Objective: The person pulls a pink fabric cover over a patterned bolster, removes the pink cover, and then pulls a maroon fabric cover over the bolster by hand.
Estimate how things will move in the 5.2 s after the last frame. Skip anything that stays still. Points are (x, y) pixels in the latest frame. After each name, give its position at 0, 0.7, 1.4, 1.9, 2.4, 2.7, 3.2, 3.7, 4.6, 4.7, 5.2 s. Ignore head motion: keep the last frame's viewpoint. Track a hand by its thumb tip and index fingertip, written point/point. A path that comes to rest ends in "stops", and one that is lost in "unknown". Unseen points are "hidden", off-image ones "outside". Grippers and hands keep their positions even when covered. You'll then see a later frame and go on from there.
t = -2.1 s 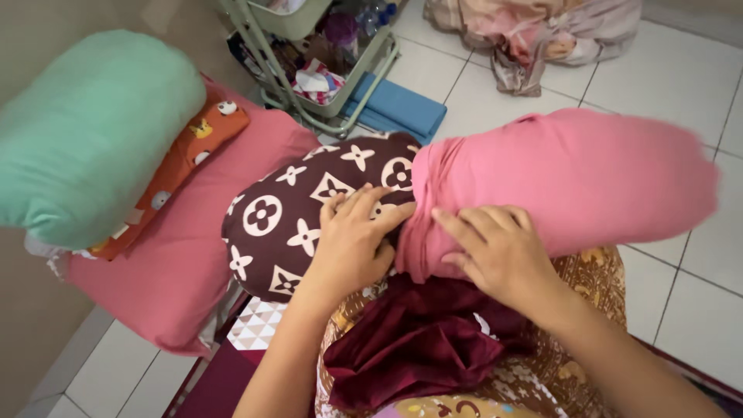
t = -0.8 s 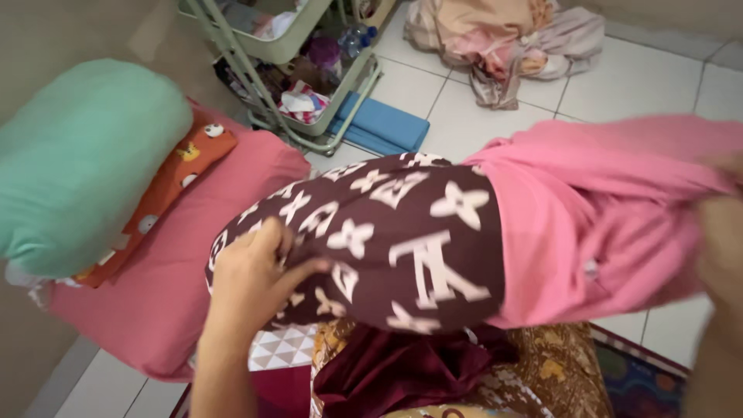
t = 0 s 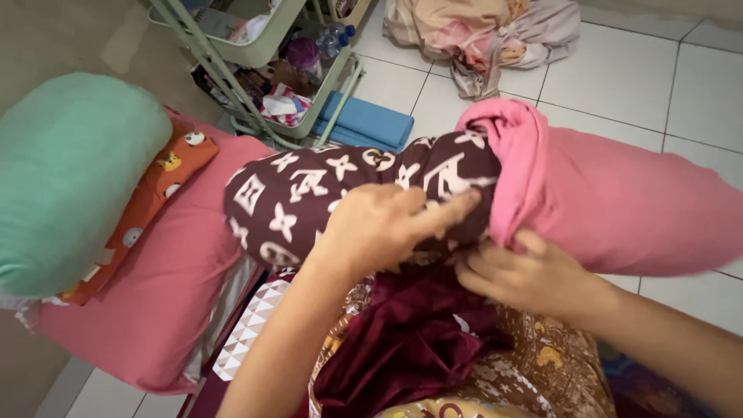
brown patterned bolster: (366, 176) (441, 236) (465, 246) (430, 259) (434, 289) (444, 282) (387, 186) (355, 211) (419, 184) (433, 165) (497, 172)
pink bolster cover: (604, 197) (634, 199) (659, 195) (600, 195) (650, 186) (617, 220) (598, 118) (605, 223) (682, 279) (675, 293) (503, 317)
left hand: (423, 215)/(467, 194) (419, 321)/(428, 287) (442, 245)/(446, 230) (407, 341)/(389, 287) (498, 260)/(455, 231) (462, 228)/(452, 206) (409, 231)/(403, 230) (470, 180)/(453, 190) (591, 176)/(646, 129) (597, 169)/(654, 114) (489, 201)/(513, 182)
right hand: (481, 273)/(463, 267) (581, 286)/(585, 271) (537, 127)/(531, 123) (626, 200)/(632, 215) (494, 224)/(470, 196) (487, 194)/(495, 180) (644, 154)/(654, 152) (534, 322)/(538, 323) (586, 223)/(582, 200) (574, 208)/(571, 182) (544, 238)/(555, 232)

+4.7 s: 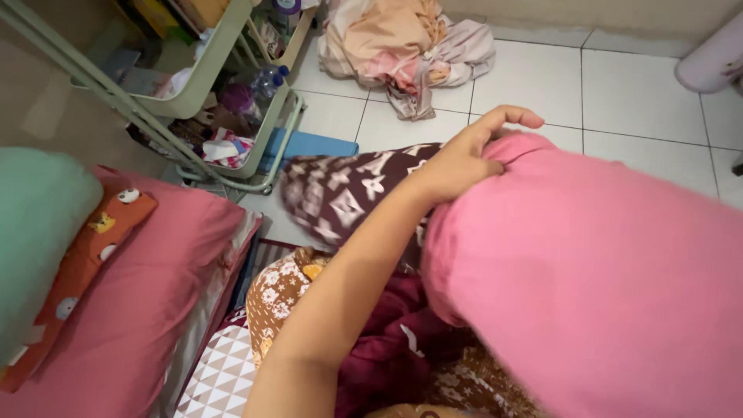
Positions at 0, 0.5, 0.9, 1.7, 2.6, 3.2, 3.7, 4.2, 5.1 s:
brown patterned bolster: (362, 192) (422, 189) (362, 191) (317, 261) (368, 201) (359, 253) (384, 226) (428, 257) (465, 231)
pink bolster cover: (592, 279) (450, 328) (368, 316) (365, 355) (289, 324) (261, 313) (225, 346) (226, 352) (290, 313)
left hand: (503, 175)/(538, 121) (416, 219)/(433, 198) (286, 265)/(283, 233) outside/(404, 393) (223, 306)/(220, 309) (320, 215)/(308, 222) (268, 257)/(254, 277) (230, 259)/(244, 237) (317, 253)/(314, 238)
right hand: (497, 213)/(494, 188) (478, 244)/(488, 237) (491, 299)/(485, 278) outside (377, 226)/(359, 245) (384, 224)/(349, 193) (416, 167)/(407, 150) (509, 274)/(481, 222) (392, 257)/(375, 231)

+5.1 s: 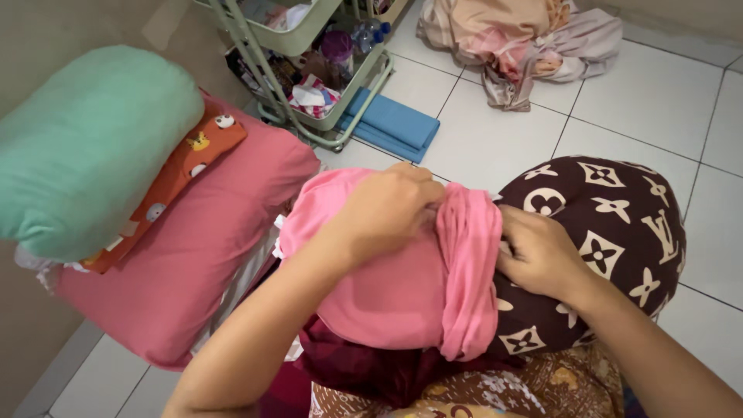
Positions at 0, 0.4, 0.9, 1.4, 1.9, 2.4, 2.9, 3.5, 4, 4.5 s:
brown patterned bolster: (586, 238) (617, 231) (605, 224) (568, 258) (575, 218) (573, 213) (576, 219) (594, 223) (552, 231) (545, 250)
pink bolster cover: (395, 267) (421, 290) (469, 298) (416, 244) (426, 235) (420, 222) (419, 224) (443, 225) (413, 243) (391, 249)
left hand: (433, 219)/(435, 203) (486, 246)/(487, 236) (435, 364)/(427, 336) (387, 345)/(392, 305) (408, 311)/(405, 309) (421, 293)/(429, 278) (410, 274)/(399, 272) (335, 347)/(323, 339) (420, 296)/(413, 229) (465, 351)/(441, 335)
right hand: (494, 244)/(482, 214) (506, 244)/(526, 230) (603, 226)/(603, 239) (529, 183)/(534, 179) (543, 240)/(546, 239) (525, 212)/(532, 222) (515, 208)/(534, 235) (621, 202)/(623, 244) (551, 230)/(572, 263) (570, 244)/(587, 277)

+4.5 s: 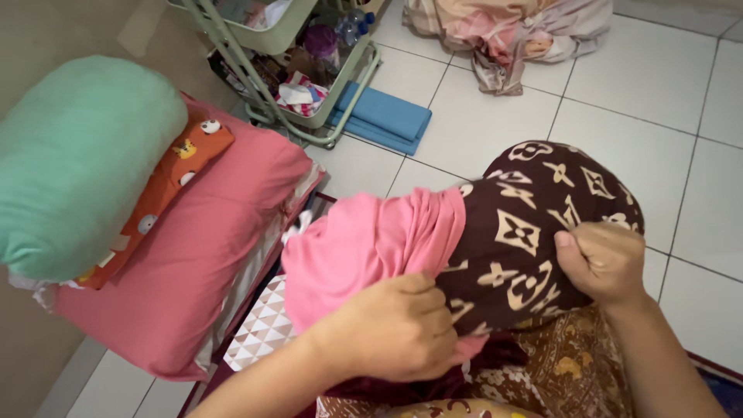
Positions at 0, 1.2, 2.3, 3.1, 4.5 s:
brown patterned bolster: (540, 238) (526, 230) (485, 220) (460, 259) (473, 224)
pink bolster cover: (377, 250) (407, 316) (196, 289) (533, 183) (464, 203)
left hand: (459, 351)/(434, 337) (395, 196)/(384, 238) outside/(31, 164) (475, 144)/(487, 116) (388, 247)/(333, 168)
right hand: (565, 231)/(584, 263) (480, 147)/(489, 167) (476, 155)/(498, 180) (554, 156)/(559, 143) (480, 167)/(478, 148)

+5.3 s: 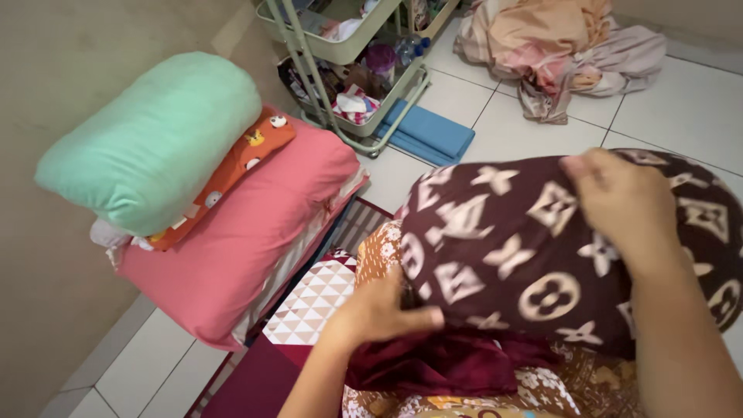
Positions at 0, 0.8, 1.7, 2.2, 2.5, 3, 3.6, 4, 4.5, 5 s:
brown patterned bolster: (563, 244) (521, 319) (557, 283) (557, 283) (557, 283) (557, 283) (560, 294) (560, 286) (562, 285) (561, 294)
maroon bolster cover: (435, 362) (387, 120) (512, 108) (470, 149) (457, 163) (501, 165) (421, 166) (392, 194) (445, 173) (446, 187)
left hand: (436, 324)/(406, 274) (356, 88)/(362, 80) (517, 132)/(500, 124) (435, 114)/(438, 120) (432, 118)/(441, 122) (477, 169)/(463, 143) (389, 116)/(377, 123) (366, 160)/(374, 172) (431, 182)/(442, 200) (452, 233)/(471, 195)
right hand: (570, 163)/(582, 173) (532, 261)/(538, 259) (507, 174)/(535, 123) (520, 166)/(518, 147) (483, 185)/(484, 176) (521, 157)/(521, 144) (461, 316)/(412, 222) (541, 243)/(502, 206) (535, 213)/(507, 171) (478, 206)/(467, 174)

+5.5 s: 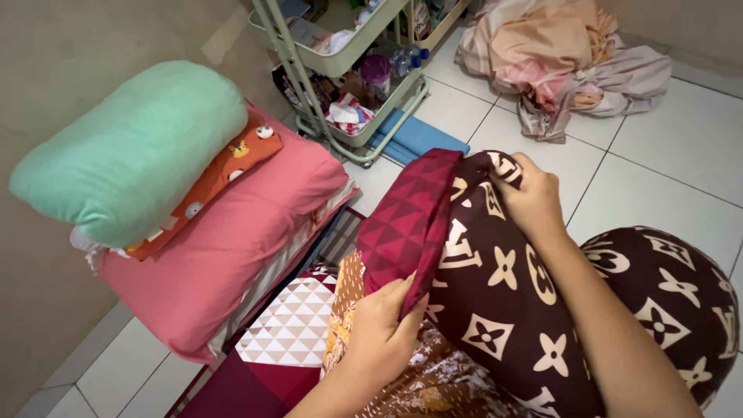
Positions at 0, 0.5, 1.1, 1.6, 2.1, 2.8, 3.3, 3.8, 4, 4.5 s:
brown patterned bolster: (546, 308) (534, 321) (542, 330) (547, 324) (543, 327) (547, 333) (567, 319) (553, 316) (586, 302) (588, 292)
maroon bolster cover: (409, 221) (365, 217) (354, 242) (371, 241) (433, 209) (423, 225) (428, 226) (500, 190) (595, 165) (582, 165)
left hand: (425, 298)/(432, 279) (415, 224)/(400, 193) (442, 202)/(436, 200) (462, 218)/(463, 212) (421, 250)/(400, 231) (417, 290)/(402, 276) (471, 307)/(491, 293) (388, 216)/(383, 211) (415, 240)/(409, 241) (469, 218)/(465, 199)
right hand: (492, 174)/(501, 168) (439, 210)/(448, 187) (432, 274)/(416, 229) (414, 268)/(401, 251) (451, 201)/(442, 194) (478, 269)/(486, 253) (462, 261)/(462, 245) (547, 239)/(557, 201) (618, 222)/(645, 170) (635, 223)/(679, 149)

